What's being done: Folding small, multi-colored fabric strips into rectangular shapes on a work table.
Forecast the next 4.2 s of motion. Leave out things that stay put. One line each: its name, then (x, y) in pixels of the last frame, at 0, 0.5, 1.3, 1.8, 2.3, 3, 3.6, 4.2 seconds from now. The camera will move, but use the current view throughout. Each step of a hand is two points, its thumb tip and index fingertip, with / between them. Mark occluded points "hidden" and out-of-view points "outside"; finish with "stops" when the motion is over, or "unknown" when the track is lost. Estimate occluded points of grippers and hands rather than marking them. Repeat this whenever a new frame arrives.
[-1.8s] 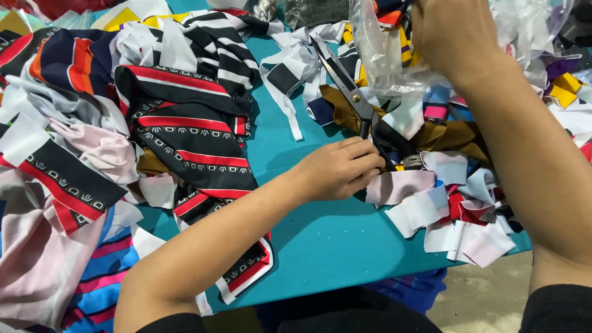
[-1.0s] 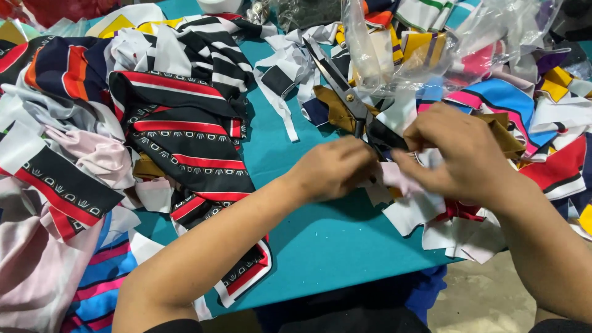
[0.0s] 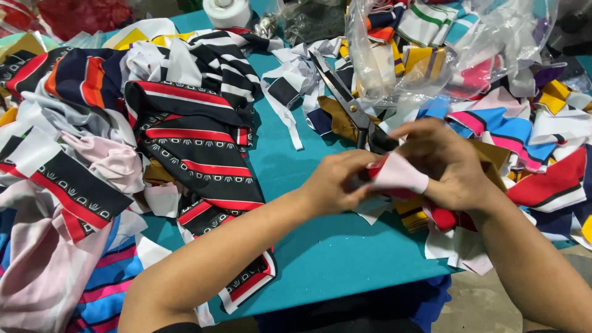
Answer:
red fabric strip with pale pink back: (396, 176) (320, 135) (353, 173) (276, 170) (298, 188) (273, 172) (304, 209) (318, 210)
left hand: (372, 189)/(381, 161) (288, 121)/(287, 117) (308, 185)/(289, 166) (411, 171)/(398, 167) (242, 201)/(233, 214) (420, 159)/(418, 155) (273, 196)/(275, 194) (324, 198)/(332, 161)
right hand: (397, 180)/(394, 137) (398, 168)/(386, 149) (427, 154)/(429, 151) (423, 168)/(424, 146) (430, 154)/(431, 140) (436, 149)/(432, 138) (441, 146)/(432, 138) (335, 198)/(305, 162)

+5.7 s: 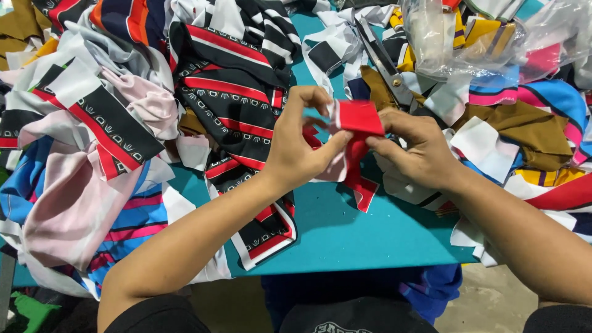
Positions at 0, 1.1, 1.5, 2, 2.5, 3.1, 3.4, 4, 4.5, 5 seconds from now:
red fabric strip with pale pink back: (354, 134) (330, 114) (341, 156) (348, 163) (348, 165) (347, 165) (345, 164) (344, 166) (350, 162) (341, 158)
left hand: (350, 133)/(326, 105) (280, 57)/(284, 65) (307, 100)/(322, 77) (351, 146)/(351, 136) (358, 151)/(362, 114) (351, 143)/(351, 139) (350, 144)/(350, 140) (350, 146)/(347, 139) (348, 142)/(347, 140) (333, 133)/(331, 141)
right hand: (365, 139)/(365, 141) (381, 149)/(381, 140) (364, 148)/(357, 132) (364, 150)/(354, 132) (365, 155)/(353, 131) (362, 154)/(352, 131) (361, 155)/(352, 135) (358, 158)/(350, 139) (363, 153)/(350, 131) (360, 155)/(352, 134)

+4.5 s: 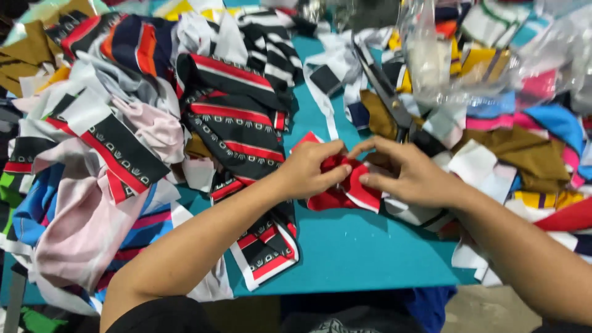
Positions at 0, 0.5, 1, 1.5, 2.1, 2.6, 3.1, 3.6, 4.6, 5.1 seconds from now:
red fabric strip with pale pink back: (350, 186) (341, 182) (352, 158) (336, 146) (345, 147) (333, 147) (340, 160) (351, 156) (337, 159) (283, 139)
left hand: (348, 166)/(346, 164) (333, 157)/(331, 165) (347, 180)/(345, 173) (325, 130)/(302, 85) (335, 158)/(351, 130) (350, 158)/(339, 187) (361, 179)/(358, 199) (353, 158)/(340, 117) (335, 137)/(330, 127) (149, 50)/(157, 66)
right hand: (362, 178)/(349, 157) (359, 180)/(351, 159) (366, 159)/(360, 149) (368, 153)/(367, 134) (365, 165)/(362, 164) (346, 180)/(347, 153) (350, 185)/(345, 174) (369, 162)/(365, 171) (372, 152)/(365, 151) (408, 120)/(400, 118)

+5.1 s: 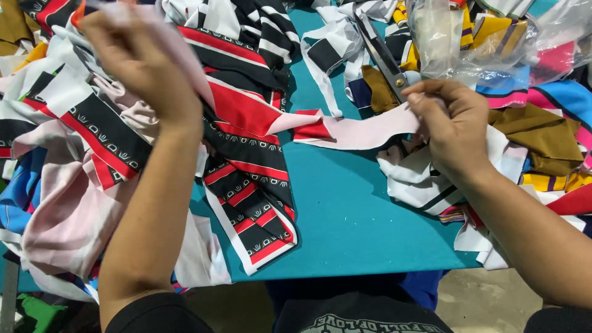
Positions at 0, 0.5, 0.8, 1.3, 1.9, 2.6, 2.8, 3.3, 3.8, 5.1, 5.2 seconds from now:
red fabric strip with pale pink back: (278, 118) (317, 125) (321, 115) (336, 168) (361, 165) (349, 154) (353, 180) (320, 142) (324, 141) (344, 188) (338, 175)
left hand: (122, 15)/(134, 35) (317, 111)/(312, 118) (311, 96)/(320, 92) (346, 163)/(364, 159) (348, 160)/(364, 150) (350, 155)/(347, 132) (367, 200)/(360, 167) (298, 97)/(298, 97) (295, 99)/(293, 96) (341, 171)/(343, 155) (326, 137)/(322, 126)
right hand: (414, 96)/(404, 94) (398, 106)/(395, 101) (377, 123)/(377, 102) (345, 191)/(332, 162) (368, 171)/(354, 157) (355, 168)/(339, 118) (349, 186)/(327, 138) (349, 185)/(344, 195) (375, 185)/(370, 175) (342, 203)/(337, 188) (338, 195)/(342, 198)

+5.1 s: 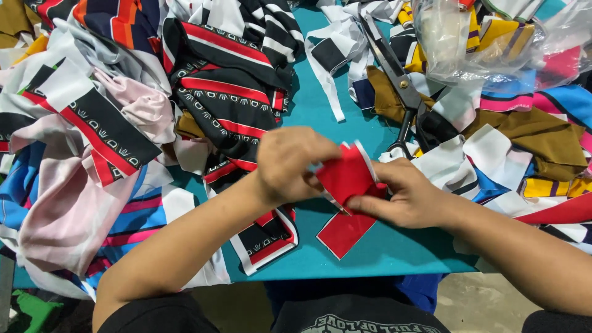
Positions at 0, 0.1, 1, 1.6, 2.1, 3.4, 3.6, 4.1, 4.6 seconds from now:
red fabric strip with pale pink back: (350, 190) (344, 176) (324, 141) (354, 165) (343, 164) (329, 142) (329, 141) (354, 138) (372, 136)
left hand: (347, 172)/(349, 155) (333, 137)/(329, 126) (258, 132)/(278, 80) (349, 156)/(348, 158) (319, 152)/(336, 142) (324, 96)/(325, 93) (327, 97)/(331, 101) (342, 137)/(330, 143) (338, 146)/(330, 155)
right hand: (346, 204)/(342, 189) (344, 197)/(347, 200) (370, 161)/(359, 164) (368, 166)/(362, 167) (375, 164)/(385, 162) (378, 146)/(374, 135) (380, 150)/(373, 137) (384, 153)/(374, 140) (404, 129)/(400, 128)

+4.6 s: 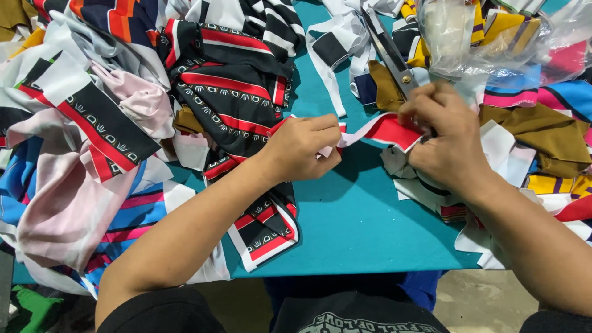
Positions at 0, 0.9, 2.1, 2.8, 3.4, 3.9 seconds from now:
red fabric strip with pale pink back: (372, 131) (367, 131) (354, 138) (350, 136) (367, 138) (345, 136)
left hand: (338, 142)/(330, 151) (350, 132)/(336, 121) (341, 125)/(336, 121) (336, 117)/(323, 101) (354, 137)/(360, 130) (330, 106)/(332, 104)
right hand: (404, 124)/(401, 123) (387, 120)/(398, 89) (380, 128)/(377, 121) (378, 132)/(374, 125) (375, 133)/(362, 137) (381, 136)/(378, 127)

